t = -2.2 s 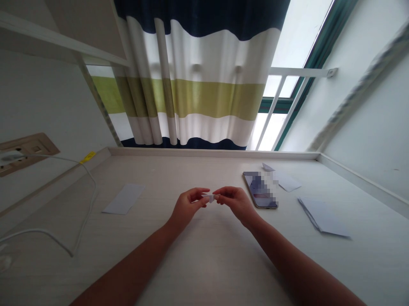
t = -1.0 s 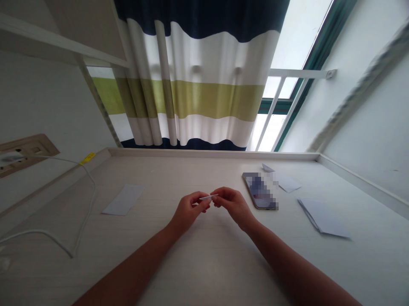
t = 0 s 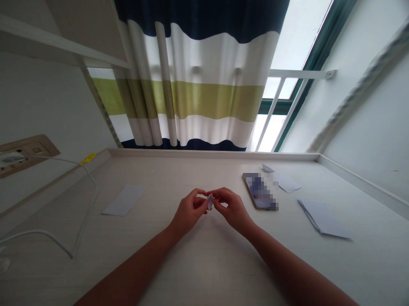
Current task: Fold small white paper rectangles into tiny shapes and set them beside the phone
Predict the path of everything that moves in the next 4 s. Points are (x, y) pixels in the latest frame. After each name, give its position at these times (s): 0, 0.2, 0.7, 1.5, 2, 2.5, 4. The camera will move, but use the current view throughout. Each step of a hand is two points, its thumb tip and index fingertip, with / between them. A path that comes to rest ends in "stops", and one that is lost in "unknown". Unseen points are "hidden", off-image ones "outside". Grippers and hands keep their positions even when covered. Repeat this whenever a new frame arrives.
small folded white paper shape: (210, 201) (210, 202) (209, 201) (208, 199) (210, 202) (209, 202) (206, 192)
left hand: (211, 201)/(208, 197) (210, 201)/(208, 197) (210, 198)/(207, 195) (213, 202)/(207, 197) (210, 201)/(208, 204) (210, 198)/(208, 200) (199, 189)/(199, 190)
right hand: (212, 201)/(207, 196) (214, 202)/(207, 196) (213, 202)/(208, 199) (209, 201)/(209, 200) (211, 200)/(212, 203) (210, 199)/(210, 198) (214, 196)/(218, 195)

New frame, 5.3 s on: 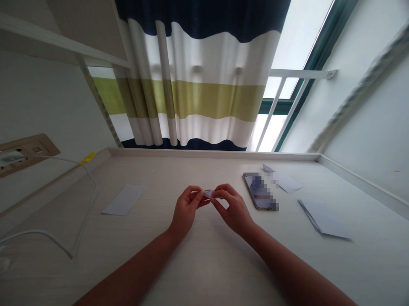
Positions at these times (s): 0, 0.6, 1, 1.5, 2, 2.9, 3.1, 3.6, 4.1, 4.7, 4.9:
small folded white paper shape: (208, 195) (209, 196) (209, 197) (209, 198) (209, 198) (207, 195) (206, 194) (205, 198) (211, 202) (213, 206) (209, 207)
left hand: (205, 191)/(202, 192) (205, 192)/(202, 192) (210, 197)/(208, 194) (211, 197)/(208, 195) (210, 198)/(207, 195) (209, 196)/(208, 190) (210, 199)/(209, 187) (211, 203)/(210, 195) (213, 204)/(213, 198) (213, 207)/(211, 204) (212, 206)/(210, 205)
right hand: (214, 200)/(210, 199) (212, 197)/(218, 196) (212, 198)/(216, 197) (212, 198)/(214, 198) (210, 202)/(211, 197) (211, 200)/(213, 199) (213, 198)/(211, 194) (213, 200)/(210, 198) (212, 203)/(212, 204) (215, 201)/(210, 206) (212, 203)/(210, 207)

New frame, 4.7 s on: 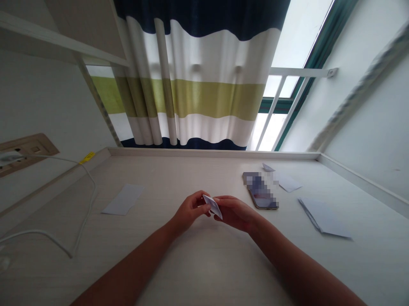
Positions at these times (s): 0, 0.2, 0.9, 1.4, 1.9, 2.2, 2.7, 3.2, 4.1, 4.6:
small folded white paper shape: (213, 206) (209, 206) (210, 201) (212, 202) (212, 200) (213, 203) (212, 202) (213, 202) (204, 190) (205, 191)
left hand: (213, 207)/(211, 203) (212, 205)/(210, 204) (213, 202)/(208, 200) (214, 204)/(210, 202) (209, 198)/(210, 198) (210, 199)/(211, 202) (209, 200)/(214, 203) (213, 203)/(215, 205) (204, 193)/(203, 196) (207, 197)/(206, 197)
right hand: (215, 200)/(210, 205) (212, 202)/(210, 206) (211, 201)/(205, 199) (215, 201)/(211, 202) (211, 198)/(209, 202) (213, 197)/(211, 202) (213, 196)/(209, 201) (214, 195)/(210, 201) (211, 198)/(214, 195) (217, 196)/(213, 195)

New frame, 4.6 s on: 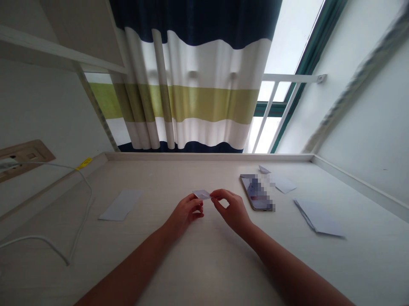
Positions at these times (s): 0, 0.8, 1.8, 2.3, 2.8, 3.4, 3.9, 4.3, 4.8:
small folded white paper shape: (202, 195) (266, 170) (271, 176) stops
white paper rectangle: (121, 205) (121, 205) (121, 205) (121, 205) (112, 204) (106, 207) (101, 206) (126, 193) (212, 194)
left hand: (204, 200)/(203, 200) (205, 199)/(206, 196) (201, 195)/(201, 195) (135, 200)/(129, 193) (131, 206)/(128, 204) (120, 203)/(122, 206) (116, 200)/(118, 202) (141, 185)/(141, 187) (205, 189)/(201, 192)
right hand: (214, 199)/(210, 198) (273, 173)/(272, 173) (270, 178)/(268, 175) (207, 211)/(203, 210) (201, 217)/(199, 217) (199, 219)/(197, 218) (199, 219)/(197, 218) (199, 214)/(199, 216) (215, 195)/(215, 196)

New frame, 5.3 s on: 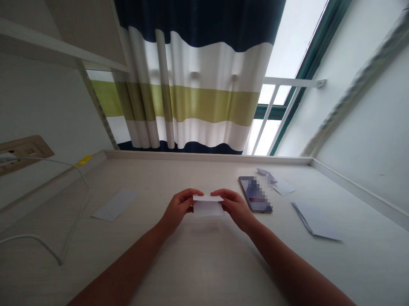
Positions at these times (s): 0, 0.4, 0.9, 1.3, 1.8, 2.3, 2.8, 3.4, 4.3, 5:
white paper rectangle: (208, 205) (208, 207) (207, 199) (203, 202) (207, 208) (207, 209) (208, 209) (204, 203) (202, 201) (200, 201)
left hand: (198, 198)/(203, 196) (202, 200)/(204, 198) (205, 201)/(205, 197) (205, 200)/(205, 200) (208, 204)/(207, 208) (207, 205)/(206, 209) (208, 206)/(208, 209) (203, 201)/(203, 205) (200, 199)/(200, 203) (199, 198)/(197, 204)
right hand: (217, 197)/(212, 196) (217, 192)/(210, 197) (212, 198)/(215, 191) (205, 206)/(207, 197) (208, 201)/(210, 205) (208, 203)/(211, 206) (209, 202)/(212, 206) (209, 201)/(210, 203) (209, 201)/(211, 204) (206, 205)/(209, 206)

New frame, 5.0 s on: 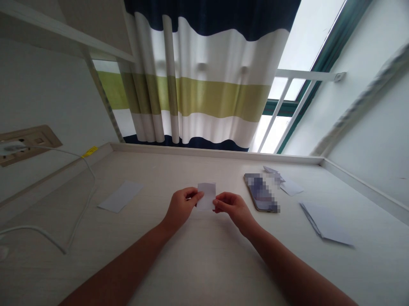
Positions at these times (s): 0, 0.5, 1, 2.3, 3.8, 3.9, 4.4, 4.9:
white paper rectangle: (206, 197) (206, 196) (205, 195) (212, 205) stops
left hand: (204, 194)/(202, 200) (203, 193)/(200, 199) (202, 192)/(200, 198) (211, 202)/(209, 207) (207, 201)/(214, 196) (206, 201)/(214, 199) (202, 201)/(213, 200) (209, 202)/(209, 198)
right hand: (212, 201)/(214, 202) (213, 199)/(215, 201) (211, 202)/(215, 203) (220, 194)/(221, 194) (222, 195)/(221, 196) (222, 195)/(221, 197) (221, 197)/(218, 188) (217, 199)/(214, 192)

